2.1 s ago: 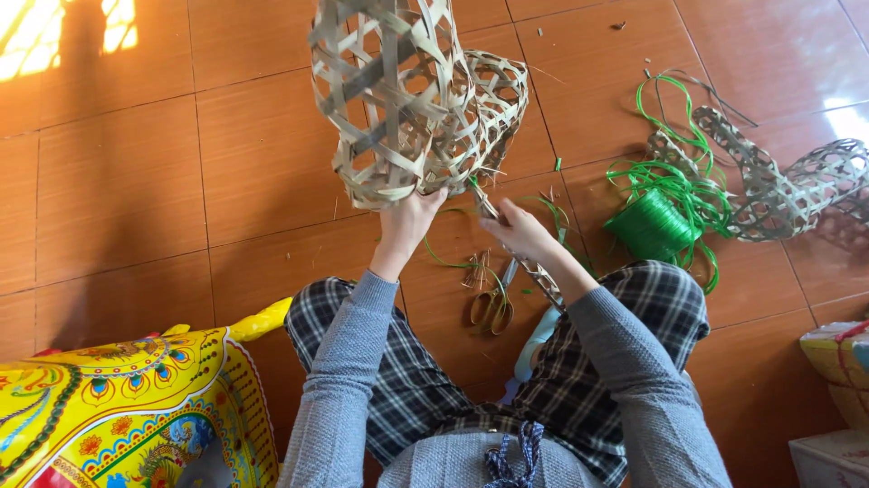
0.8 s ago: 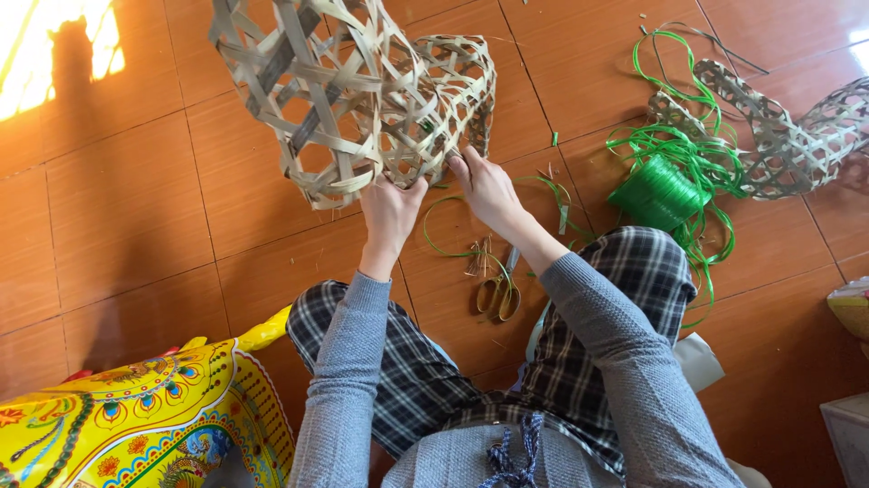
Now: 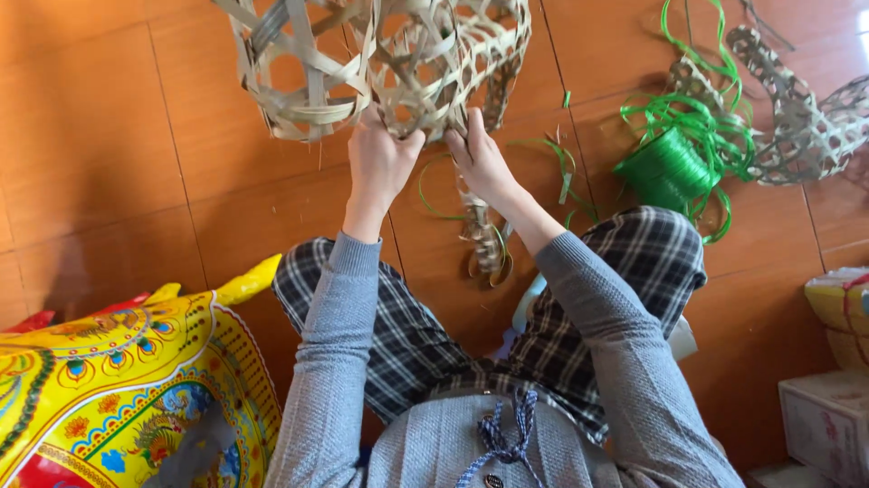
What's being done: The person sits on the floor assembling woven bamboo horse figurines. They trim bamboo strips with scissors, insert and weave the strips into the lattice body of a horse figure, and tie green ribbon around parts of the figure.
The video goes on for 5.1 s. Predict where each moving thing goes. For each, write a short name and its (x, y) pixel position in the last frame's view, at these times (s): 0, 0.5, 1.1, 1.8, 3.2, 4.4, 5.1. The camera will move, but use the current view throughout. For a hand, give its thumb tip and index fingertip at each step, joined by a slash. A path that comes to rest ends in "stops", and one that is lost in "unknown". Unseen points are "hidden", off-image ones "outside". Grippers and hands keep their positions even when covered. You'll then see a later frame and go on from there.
woven bamboo horse figure: (405, 52) (380, 118) (389, 93) (382, 111) (452, 88) (362, 32) (398, 46)
narrow woven bamboo leg piece: (475, 210) (464, 179) (491, 185) (463, 188) (466, 243) (410, 166) (459, 217)
green ribbon strand: (562, 160) (562, 160) (562, 160) (562, 160) (562, 160) (562, 160) (537, 193)
left hand: (417, 138)/(395, 124) (433, 140)/(397, 112) (412, 139)/(382, 104) (421, 145)/(396, 131) (430, 132)/(430, 147) (387, 112)/(363, 106) (437, 118)/(413, 122)
right hand: (450, 135)/(457, 130) (442, 141)/(439, 119) (444, 141)/(452, 129) (437, 143)/(440, 123) (432, 212)/(446, 193) (497, 172)/(506, 160) (454, 147)/(447, 143)

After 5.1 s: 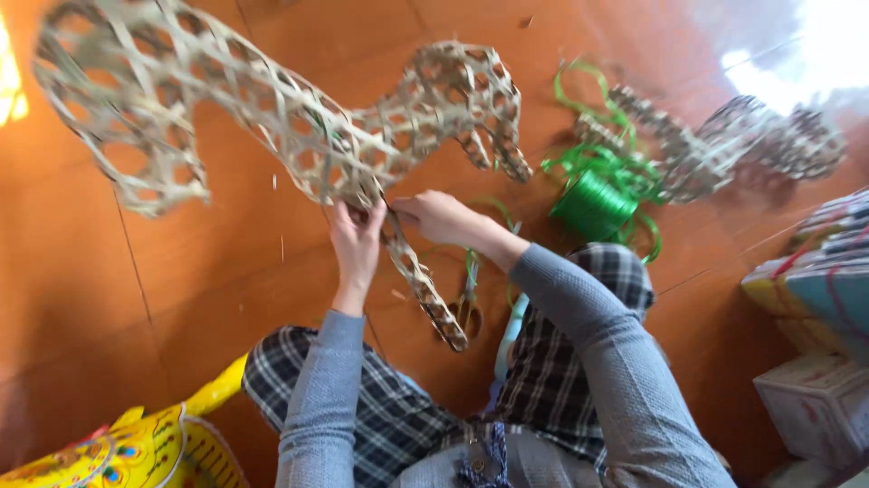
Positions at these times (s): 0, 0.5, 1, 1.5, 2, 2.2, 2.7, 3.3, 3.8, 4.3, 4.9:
woven bamboo horse figure: (339, 146) (372, 147) (366, 150) (357, 153) (383, 166) (393, 172) (415, 185) (416, 175) (413, 173) (418, 179) (421, 188)
narrow woven bamboo leg piece: (418, 278) (400, 288) (399, 282) (412, 278) (451, 282) (454, 288) (450, 316) (468, 294) (466, 289) (467, 295) (464, 306)
green ribbon strand: (475, 244) (533, 210) (530, 178) (471, 221) (495, 223) (497, 218) (528, 230) (549, 228) (542, 220) (461, 247) (481, 243)
left hand: (382, 198)/(363, 203) (400, 210)/(381, 206) (393, 214)/(372, 217) (380, 200)/(371, 204) (409, 209)/(402, 208) (412, 212)/(404, 217) (416, 225)/(406, 230) (409, 238)/(410, 224) (408, 237)/(411, 231) (417, 244)/(412, 248) (435, 229)/(432, 233)
right hand: (403, 219)/(397, 216) (488, 154)/(463, 137) (504, 150)/(500, 133) (429, 209)/(435, 203) (422, 212)/(415, 207) (429, 224)/(417, 217) (421, 243)/(429, 242) (429, 233)/(437, 215) (428, 235)/(437, 217) (430, 240)/(439, 221) (449, 234)/(445, 228)

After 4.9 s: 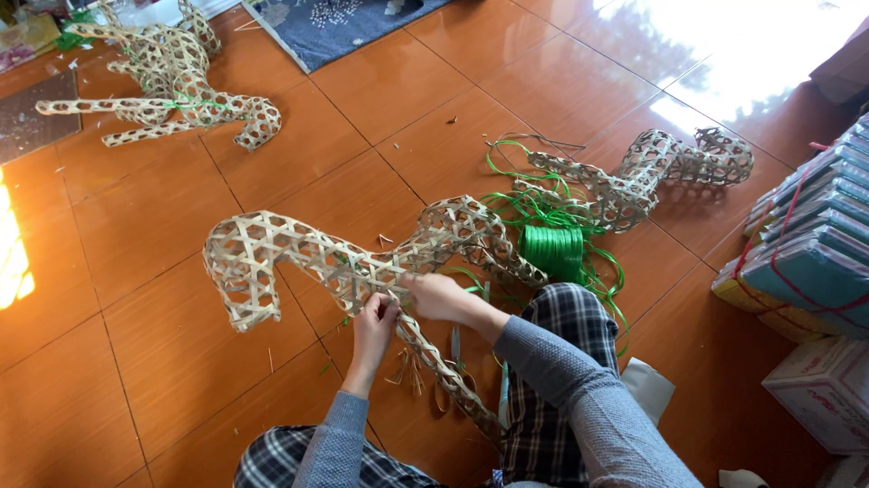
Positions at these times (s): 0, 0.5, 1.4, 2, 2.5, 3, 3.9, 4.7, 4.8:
woven bamboo horse figure: (380, 271) (374, 269) (382, 265) (379, 263) (394, 266) (402, 274) (379, 254) stops
narrow woven bamboo leg piece: (443, 370) (444, 370) (448, 378) (446, 376) (450, 383) (441, 392) (430, 381) (440, 388) (442, 388)
green ribbon strand: (405, 301) (396, 305) (418, 312) (423, 308) (440, 313) (425, 323) (373, 280) (402, 282) (404, 267)
left hand: (400, 304)/(399, 308) (400, 312)/(398, 312) (405, 309)/(394, 305) (404, 316)/(409, 325) (408, 313)/(414, 320) (417, 317)/(410, 311) (384, 287)/(383, 275) (388, 302)/(387, 297) (392, 305)/(390, 303)
right hand: (413, 306)/(410, 301) (399, 301)/(384, 299) (399, 301)/(390, 300) (408, 295)/(412, 289) (411, 320)/(410, 316) (407, 318)/(412, 314) (390, 292)/(388, 288) (395, 288)/(397, 287) (405, 281)/(404, 277)

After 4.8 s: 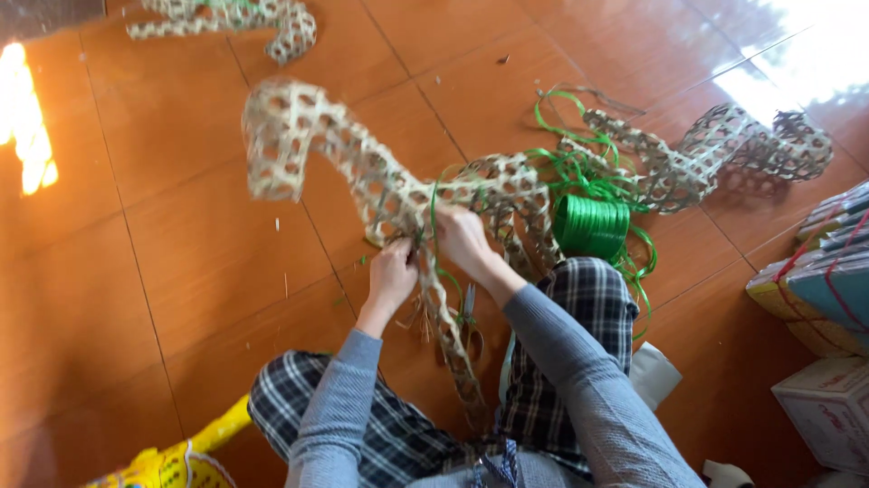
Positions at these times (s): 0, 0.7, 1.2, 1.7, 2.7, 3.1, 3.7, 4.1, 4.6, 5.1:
woven bamboo horse figure: (407, 201) (419, 237) (419, 237) (419, 237) (419, 237) (419, 237) (419, 237) (419, 237) (425, 236) (389, 158)
narrow woven bamboo leg piece: (451, 342) (431, 342) (431, 342) (431, 342) (431, 342) (431, 342) (431, 342) (431, 342) (438, 344) (410, 264)
green ribbon strand: (434, 217) (423, 195) (291, 280) (267, 288) (277, 246) (390, 192) (566, 117) (572, 131) (508, 178) (436, 213)
scissors with brass-colored handles: (464, 328) (464, 328) (471, 319) (470, 307) (476, 319) (476, 349) stops
left hand: (416, 254)/(414, 252) (362, 233)/(369, 234) (274, 238)/(285, 236) (256, 245)/(268, 241) (275, 252)/(277, 219) (412, 265)/(413, 267) (469, 278)/(476, 267) (382, 255)/(378, 249) (393, 237)/(387, 235) (379, 187)/(375, 186)
right hand: (434, 233)/(433, 228) (425, 256)/(428, 262) (457, 343)/(472, 323) (465, 313)/(470, 301) (464, 321)/(477, 320) (442, 206)/(411, 228) (578, 141)/(566, 145) (581, 160)/(570, 161) (537, 185)/(521, 185) (460, 215)/(447, 213)

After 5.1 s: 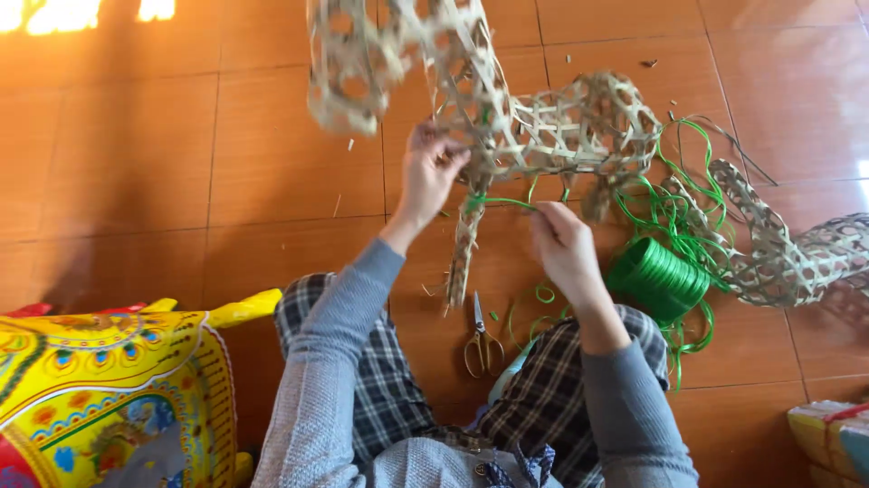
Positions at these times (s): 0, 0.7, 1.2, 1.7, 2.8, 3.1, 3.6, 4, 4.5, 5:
woven bamboo horse figure: (496, 129) (474, 165) (458, 162) (453, 169) (464, 166) (454, 166) (440, 176) (441, 165) (447, 159) (475, 168)
narrow woven bamboo leg piece: (464, 244) (447, 290) (446, 291) (446, 298) (438, 312) (441, 317) (431, 314) (431, 303) (437, 307) (446, 309)
green ribbon strand: (513, 203) (473, 199) (462, 210) (456, 211) (462, 189) (461, 192) (461, 181) (484, 183) (473, 207) (448, 184)
left hand: (466, 152)/(463, 149) (455, 196)/(448, 171) (437, 177)/(453, 194) (444, 177)/(447, 196) (469, 192)/(474, 219) (471, 190)/(475, 215) (453, 184)/(458, 201) (454, 183)/(465, 182) (452, 185)/(463, 191) (438, 184)/(455, 198)
right hand: (536, 216)/(524, 208) (475, 206)/(473, 205) (461, 218)/(457, 210) (457, 221)/(455, 227) (466, 218)/(480, 168) (463, 220)/(468, 171) (494, 213)/(472, 210) (514, 208)/(508, 189) (471, 185)/(464, 163) (438, 182)/(444, 174)

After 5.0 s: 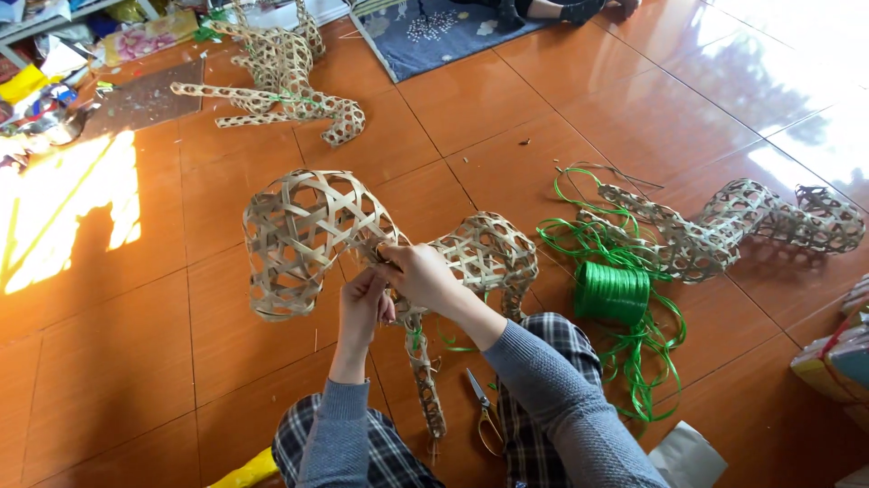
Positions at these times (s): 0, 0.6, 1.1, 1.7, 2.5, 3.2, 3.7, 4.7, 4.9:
narrow woven bamboo leg piece: (421, 369) (417, 369) (417, 373) (416, 376) (407, 381) (402, 378) (401, 383) (412, 378) (410, 380)
green ribbon strand: (387, 268) (383, 265) (385, 265) (389, 265) (387, 300) (351, 341) (379, 331) (370, 338) (358, 333)
left hand: (379, 271)/(396, 277) (374, 270)/(371, 259) (377, 269)/(382, 270) (386, 277)/(385, 293) (389, 277)/(383, 275) (400, 287)/(394, 292) (387, 272)/(383, 270) (380, 285)/(377, 288) (378, 282)/(380, 286)
right hand: (378, 269)/(382, 262) (384, 264)/(388, 265) (388, 264)/(393, 263) (388, 263)/(390, 254) (392, 290)/(367, 264) (398, 287)/(398, 287) (391, 274)/(371, 266) (409, 263)/(414, 270) (409, 263)/(412, 266)

